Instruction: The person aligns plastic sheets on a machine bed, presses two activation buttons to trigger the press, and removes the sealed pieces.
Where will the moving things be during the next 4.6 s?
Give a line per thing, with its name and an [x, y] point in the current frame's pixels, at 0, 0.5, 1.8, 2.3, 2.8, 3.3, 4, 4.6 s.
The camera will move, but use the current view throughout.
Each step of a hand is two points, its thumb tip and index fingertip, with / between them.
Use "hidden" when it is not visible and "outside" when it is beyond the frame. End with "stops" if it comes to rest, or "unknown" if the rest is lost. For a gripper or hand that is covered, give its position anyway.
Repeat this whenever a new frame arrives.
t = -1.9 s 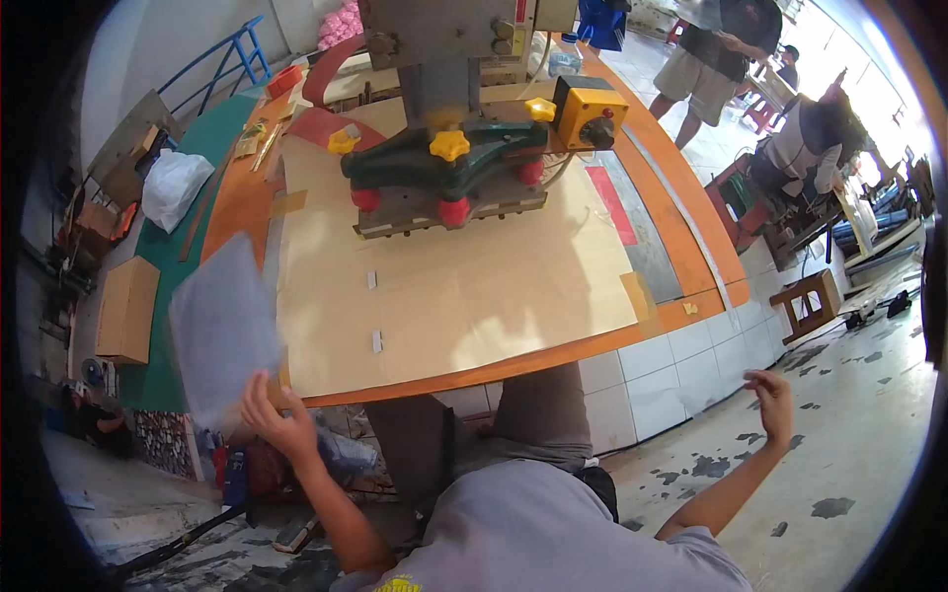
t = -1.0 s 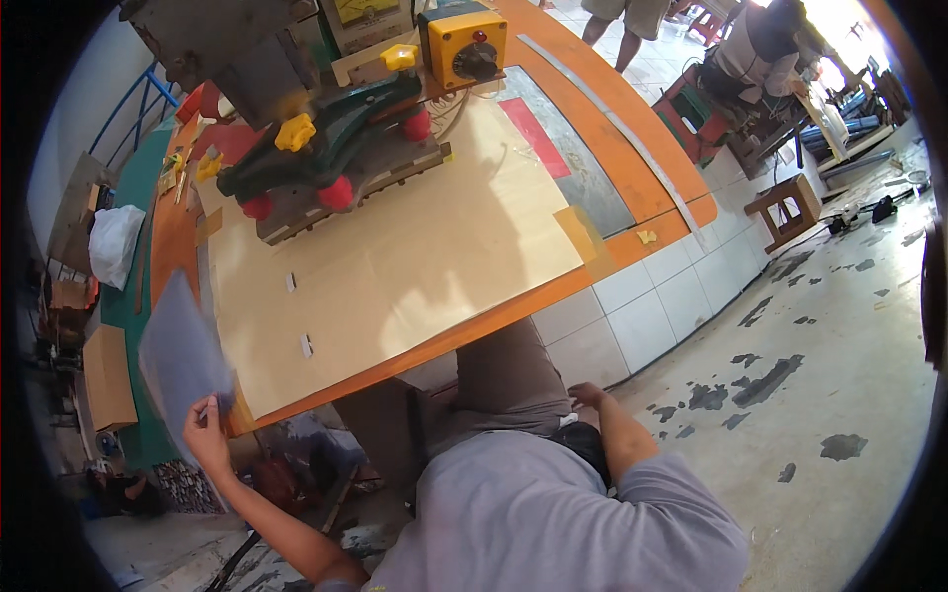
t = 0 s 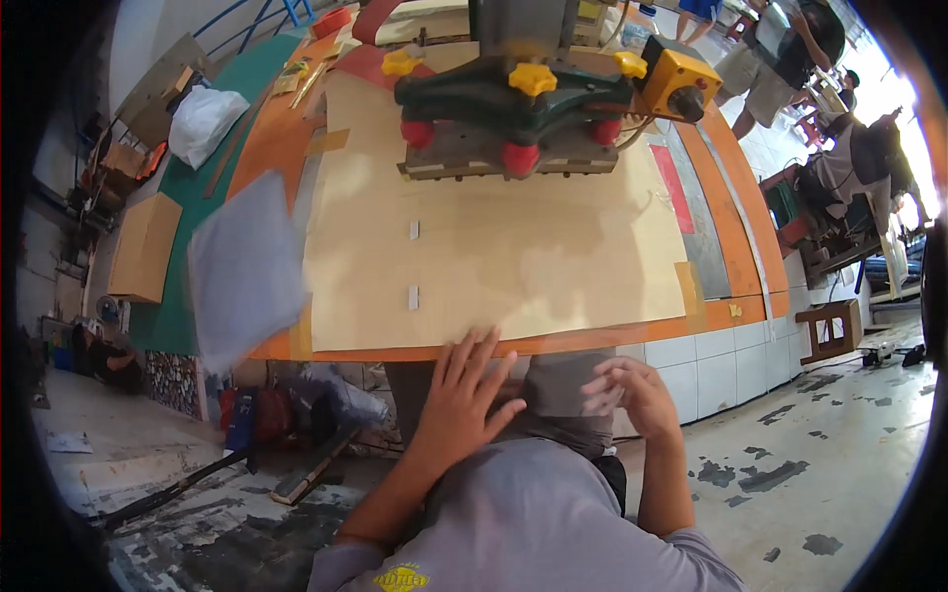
clear plastic sheet: [545, 355] [548, 305] [521, 277] [518, 277] [519, 276] [520, 275] [526, 278] [524, 284]
left hand: [524, 405]/[513, 357] [515, 368]/[493, 311] [433, 310]/[431, 271] [434, 309]/[431, 267] unknown
right hand: [615, 367]/[596, 368] [671, 322]/[649, 322] [612, 284]/[613, 249] [613, 284]/[612, 247] unknown

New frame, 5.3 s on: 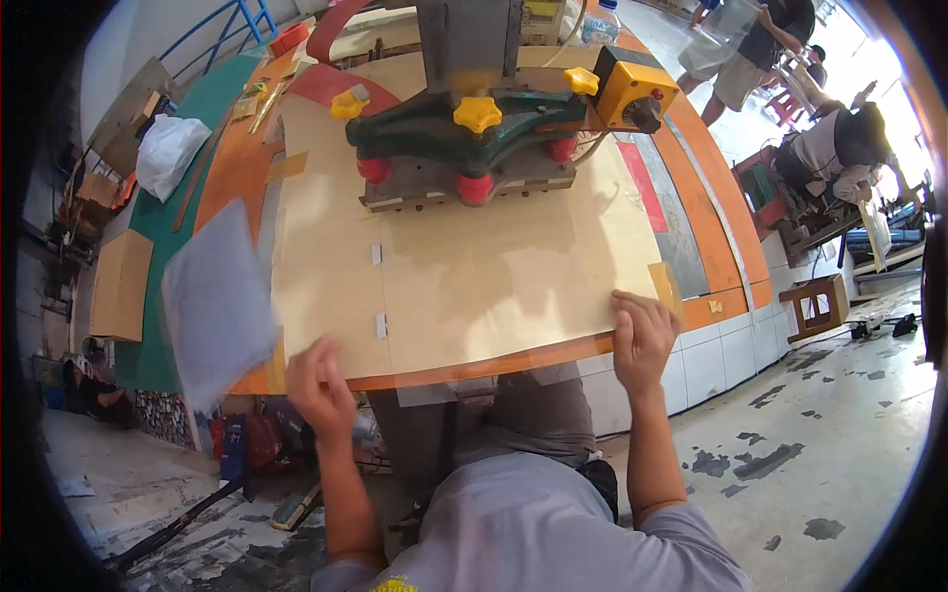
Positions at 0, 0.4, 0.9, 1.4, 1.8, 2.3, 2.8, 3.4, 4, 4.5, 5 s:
clear plastic sheet: [492, 296] [494, 292] [494, 291] [494, 294] [491, 296] [487, 297] [480, 286] stops
left hand: [330, 358]/[323, 330] [346, 235]/[342, 214] [372, 233]/[371, 204] [415, 262]/[409, 210] [422, 267]/[418, 214] [424, 276]/[422, 231] [428, 272]/[420, 231] [424, 268]/[415, 239] [421, 268]/[413, 238] [420, 267]/[414, 236] [394, 275]/[388, 245]
right hand: [624, 308]/[618, 293] [573, 208]/[580, 173] [571, 208]/[563, 182] [537, 233]/[539, 210] [517, 249]/[511, 200] [520, 253]/[514, 207] [515, 254]/[510, 208] [513, 245]/[508, 200] [512, 244]/[506, 197] [510, 244]/[505, 199] [536, 266]/[529, 224]

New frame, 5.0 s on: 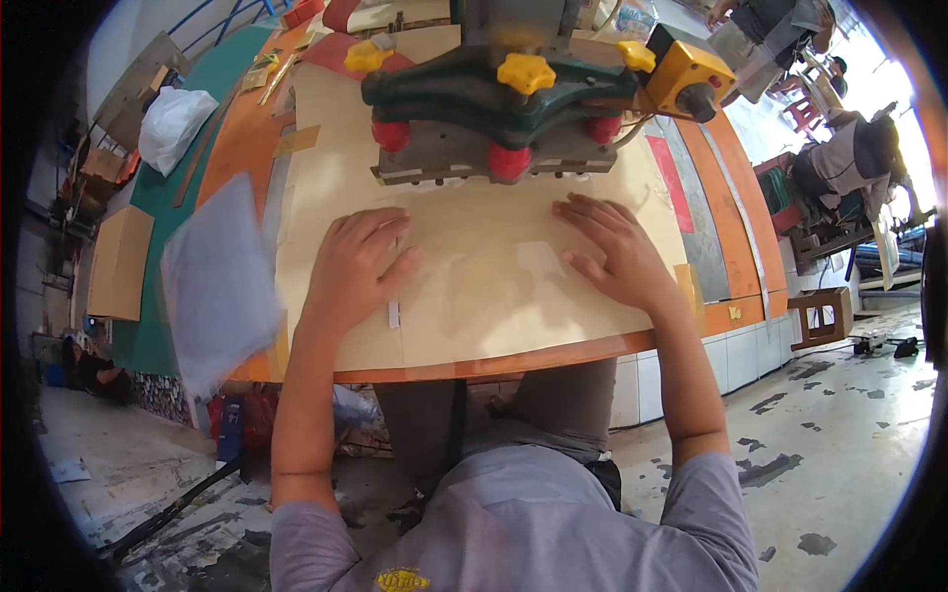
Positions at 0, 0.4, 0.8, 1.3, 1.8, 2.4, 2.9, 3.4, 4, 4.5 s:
clear plastic sheet: [504, 274] [504, 274] [504, 274] [504, 274] [504, 274] [504, 274] [499, 270] [527, 350] [524, 285] [545, 273]
left hand: [411, 257]/[407, 225] outside outside outside outside [419, 410]/[413, 388] [387, 348]/[369, 324] [408, 315]/[395, 279] [454, 279]/[445, 246] [435, 226]/[439, 231]
right hand: [564, 257]/[559, 212] [636, 295]/[640, 263] [637, 289]/[643, 263] [639, 288]/[645, 267] [642, 287]/[645, 272] [603, 323]/[621, 278] [567, 337]/[548, 312] [589, 433]/[570, 411] [587, 260]/[578, 223] [653, 256]/[644, 244]

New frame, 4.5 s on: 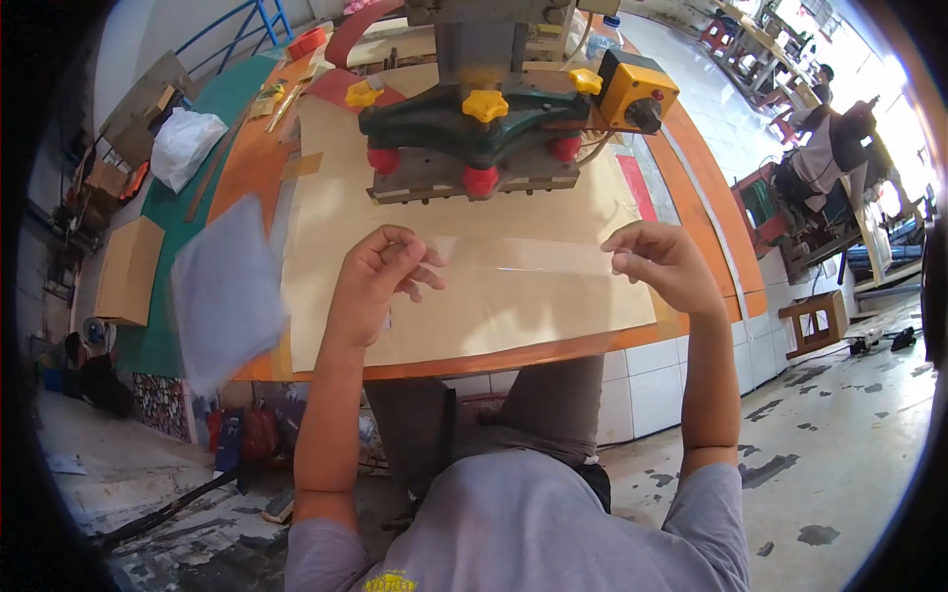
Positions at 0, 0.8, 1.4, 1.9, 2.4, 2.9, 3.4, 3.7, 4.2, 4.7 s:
clear plastic sheet: [512, 278] [535, 258] [524, 263] [521, 271] [531, 316] [650, 410] [613, 404] [656, 401] hidden hidden
left hand: [417, 240]/[421, 245] [409, 222]/[428, 226] [391, 227]/[412, 226] [400, 241]/[416, 248] [452, 298]/[473, 294] [275, 334]/[267, 313] [270, 331]/[261, 314] [265, 337]/[259, 320] [256, 332]/[253, 322] [199, 293]/[205, 293]
right hand: [611, 259]/[605, 251] [661, 243]/[655, 223] [641, 238]/[628, 222] [636, 237]/[628, 220] [591, 323]/[589, 303] [697, 412]/[695, 407] [629, 425]/[630, 420] [662, 429]/[664, 422] [600, 432]/[601, 428] [605, 402]/[606, 398]

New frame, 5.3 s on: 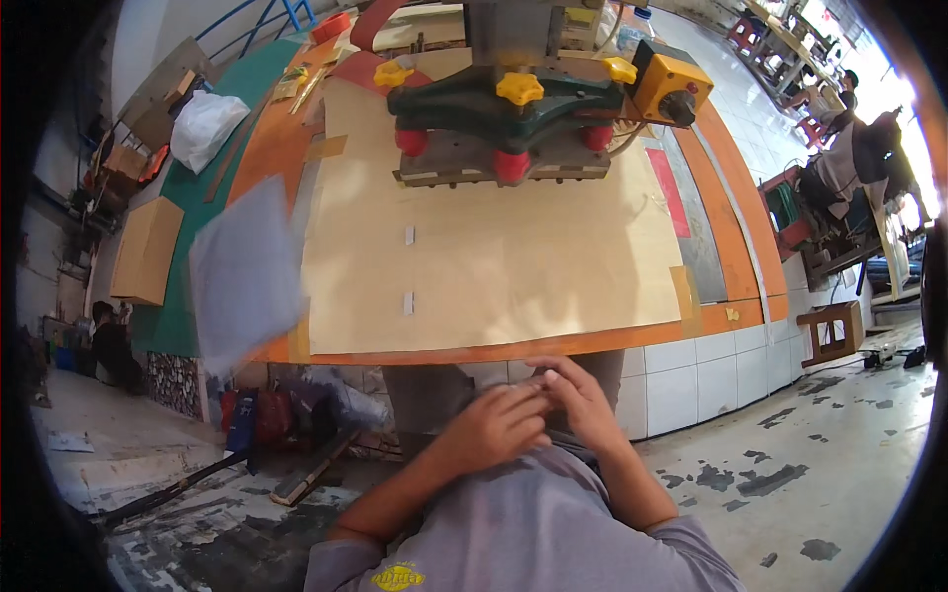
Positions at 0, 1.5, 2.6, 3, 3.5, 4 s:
clear plastic sheet: [541, 373] [512, 281] stops
left hand: [536, 434]/[533, 414] [430, 311]/[424, 269] [422, 311]/[420, 269] [422, 310]/[423, 267] [423, 309]/[422, 266] [417, 320]/[411, 280]
right hand: [547, 376]/[529, 365] [611, 289]/[611, 259] [603, 292]/[604, 258] [605, 294]/[605, 259] unknown

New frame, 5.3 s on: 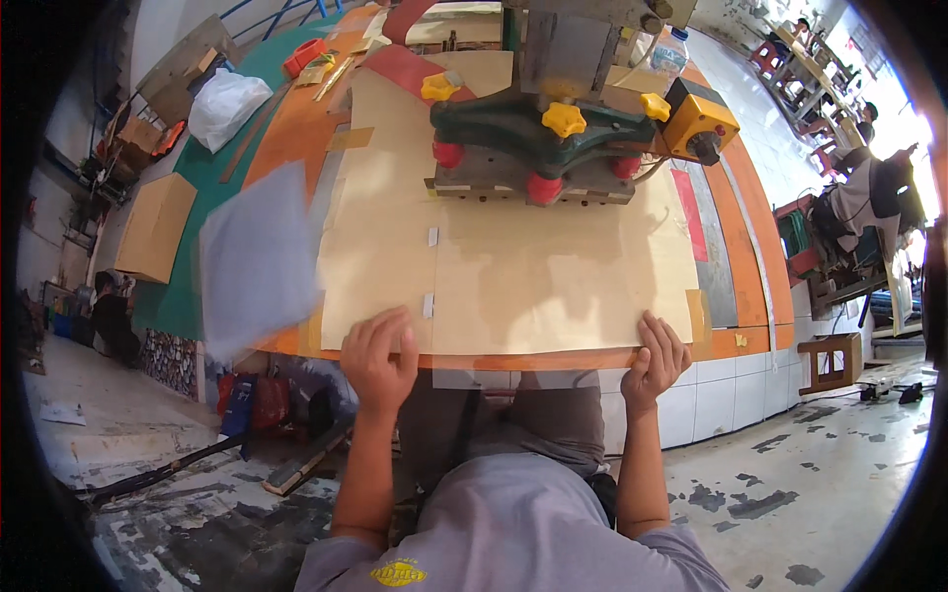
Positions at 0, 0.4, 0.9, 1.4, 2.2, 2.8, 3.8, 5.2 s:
left hand: [408, 326]/[402, 307] [442, 286]/[436, 246] [436, 260]/[434, 234] [434, 214]/[433, 183] [489, 261]/[489, 208] [482, 268]/[481, 224] [490, 255]/[480, 204] [385, 193]/[379, 210]

